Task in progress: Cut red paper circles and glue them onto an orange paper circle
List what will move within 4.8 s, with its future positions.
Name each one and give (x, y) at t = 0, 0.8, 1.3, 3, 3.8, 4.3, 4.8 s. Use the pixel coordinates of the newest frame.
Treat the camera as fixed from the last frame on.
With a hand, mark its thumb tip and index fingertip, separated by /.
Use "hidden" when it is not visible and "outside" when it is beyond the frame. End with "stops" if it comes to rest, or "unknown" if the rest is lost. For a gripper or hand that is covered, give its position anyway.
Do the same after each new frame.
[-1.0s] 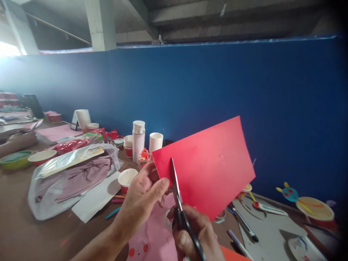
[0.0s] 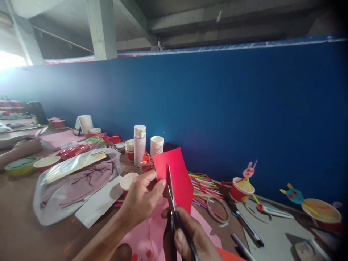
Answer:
large red paper sheet: (178, 178) (183, 176) (183, 172) (181, 176) (160, 176) (169, 171) (189, 173)
left hand: (169, 181)/(169, 188) (170, 181)/(172, 180) (167, 182)/(170, 176) (157, 177)/(156, 191) (152, 174)/(153, 182) (157, 181)/(157, 195) (158, 187)/(158, 202)

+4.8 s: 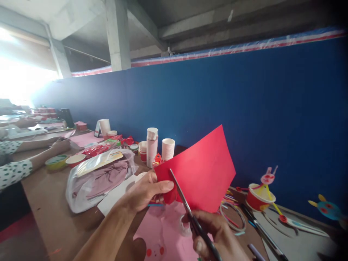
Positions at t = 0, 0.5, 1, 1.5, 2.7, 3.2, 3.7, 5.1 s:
black-handled scissors: (190, 215) (199, 218) (237, 198) (236, 191) (224, 213) outside (235, 236) (191, 198)
large red paper sheet: (202, 173) (198, 174) (216, 160) (230, 163) (212, 188) (229, 177) (214, 234) (223, 237)
small red paper strip: hidden hidden hidden hidden (217, 164) (205, 164) (183, 213) (164, 205)
left hand: (173, 184)/(173, 198) (181, 191)/(176, 207) (223, 181)/(213, 186) (226, 176)/(222, 184) (227, 178)/(221, 179) (214, 168)/(212, 176) (191, 216)/(180, 225) (172, 206)/(173, 217)
right hand: (195, 244)/(182, 228) (200, 254)/(192, 227) (248, 223)/(230, 213) (235, 201)/(232, 203) (226, 227)/(223, 223) outside outside/(229, 242) (181, 219)/(181, 202)

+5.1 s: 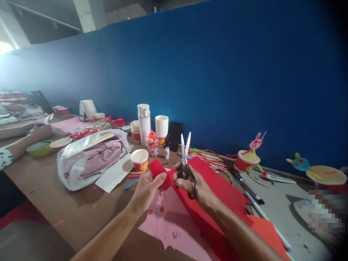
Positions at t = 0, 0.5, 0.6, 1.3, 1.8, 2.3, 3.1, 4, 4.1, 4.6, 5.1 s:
black-handled scissors: (185, 164) (186, 165) (189, 165) (179, 172) (165, 190) stops
small red paper strip: (159, 173) (166, 176) (170, 173) (151, 162) (135, 154) (134, 155) (142, 158) (150, 164) stops
left hand: (167, 173)/(169, 181) (171, 178)/(173, 185) (173, 181)/(175, 181) (159, 170)/(158, 173) (143, 161)/(144, 165) (144, 161)/(143, 165) (150, 166)/(149, 169) (157, 174)/(157, 177) stops
right hand: (177, 181)/(176, 169) (175, 183)/(178, 171) (177, 180)/(180, 169) (174, 182)/(173, 178) (166, 201)/(162, 202) (164, 207)/(162, 205) (166, 200)/(162, 201) stops

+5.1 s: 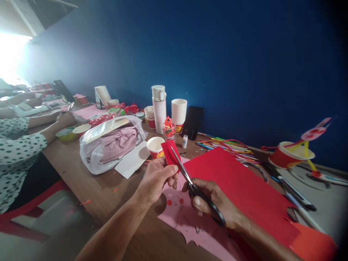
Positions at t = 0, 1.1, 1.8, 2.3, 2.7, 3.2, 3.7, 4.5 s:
small red paper strip: (171, 154) (177, 151) (175, 153) (175, 154) (176, 154) (177, 155) (178, 155) (182, 154)
left hand: (179, 167)/(177, 170) (184, 167)/(186, 174) (180, 171)/(181, 176) (179, 172)/(180, 176) (179, 173)/(179, 177) (178, 174)/(176, 179) (178, 174)/(174, 179) (178, 168)/(177, 174)

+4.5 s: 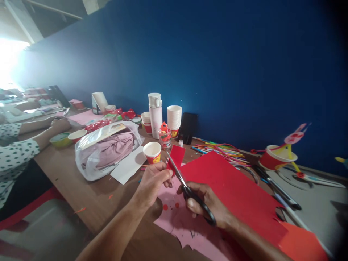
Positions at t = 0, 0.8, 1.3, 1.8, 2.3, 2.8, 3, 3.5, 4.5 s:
small red paper strip: (176, 158) (177, 161) (178, 162) (179, 165) (179, 166) (184, 160) (183, 163) (182, 168) (184, 166)
left hand: (173, 172)/(172, 178) (172, 174)/(169, 181) (172, 175)/(167, 183) (173, 176)/(169, 183) (173, 176)/(168, 184) (176, 170)/(176, 176) (174, 172)/(174, 178) (172, 174)/(170, 181) (173, 169)/(174, 175)

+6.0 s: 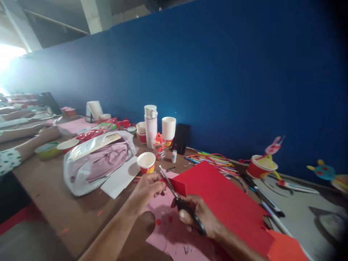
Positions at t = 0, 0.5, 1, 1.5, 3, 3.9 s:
small red paper strip: (176, 187) (179, 180) (177, 187) (177, 190) stops
left hand: (165, 185)/(162, 192) (170, 178)/(168, 185) (167, 178)/(167, 186) (166, 181)/(166, 187) stops
right hand: (179, 215)/(171, 212) (180, 210)/(173, 205) (176, 212)/(171, 209) stops

